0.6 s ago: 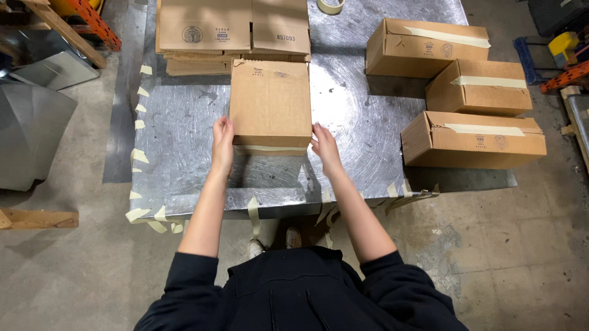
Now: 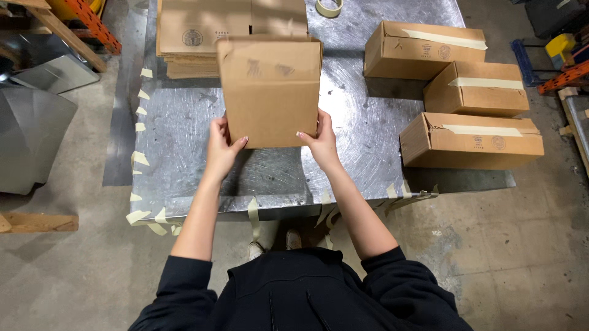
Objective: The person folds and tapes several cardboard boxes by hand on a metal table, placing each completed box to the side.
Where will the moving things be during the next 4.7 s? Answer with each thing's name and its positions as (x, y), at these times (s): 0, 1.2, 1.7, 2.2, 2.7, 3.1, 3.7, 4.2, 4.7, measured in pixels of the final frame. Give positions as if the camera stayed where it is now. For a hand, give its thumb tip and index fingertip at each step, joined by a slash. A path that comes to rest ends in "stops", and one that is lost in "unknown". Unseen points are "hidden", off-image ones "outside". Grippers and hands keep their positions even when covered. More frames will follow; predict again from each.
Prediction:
small brown cardboard box: (271, 94) (272, 130) (271, 127) (272, 126) (271, 127) (271, 127) (273, 133) stops
left hand: (246, 138)/(229, 121) (236, 144)/(240, 124) (246, 89)/(244, 85) (238, 66)/(248, 77) (250, 122)/(236, 99) (225, 104)/(229, 95) (278, 126)/(279, 118) (278, 132)/(277, 119) (279, 132)/(278, 118)
right hand: (300, 134)/(314, 112) (295, 148)/(312, 120) (300, 150)/(301, 144) (294, 158)/(300, 154) (294, 161)/(299, 155) (294, 147)/(314, 112) (292, 147)/(319, 108) (343, 185)/(352, 173) (371, 205)/(371, 206)

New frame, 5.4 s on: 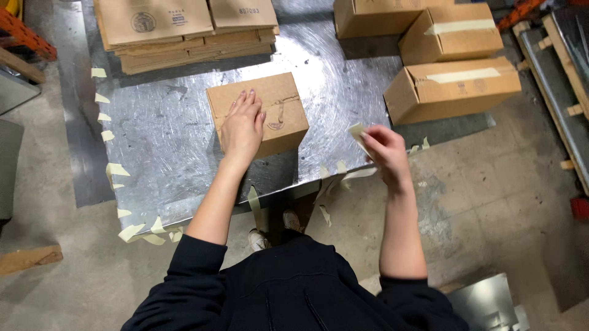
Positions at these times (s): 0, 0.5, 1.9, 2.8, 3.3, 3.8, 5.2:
small brown cardboard box: (260, 114) (261, 118) (258, 113) (257, 112) (259, 115) (259, 112) (389, 23)
strip of masking tape: (364, 147) (273, 111) (252, 105) (258, 103) (257, 107) (256, 102) (391, 20)
left hand: (264, 113)/(259, 99) (255, 103)/(251, 119) (231, 113)/(216, 117) (255, 98)/(237, 85) (242, 105)/(208, 98) (219, 119)/(205, 116) (371, 38)/(350, 24)
right hand: (361, 133)/(364, 133) (259, 107)/(248, 95) (273, 100)/(279, 88) (266, 94)/(267, 70) (281, 96)/(287, 75) (302, 103)/(307, 88) (420, 42)/(430, 23)

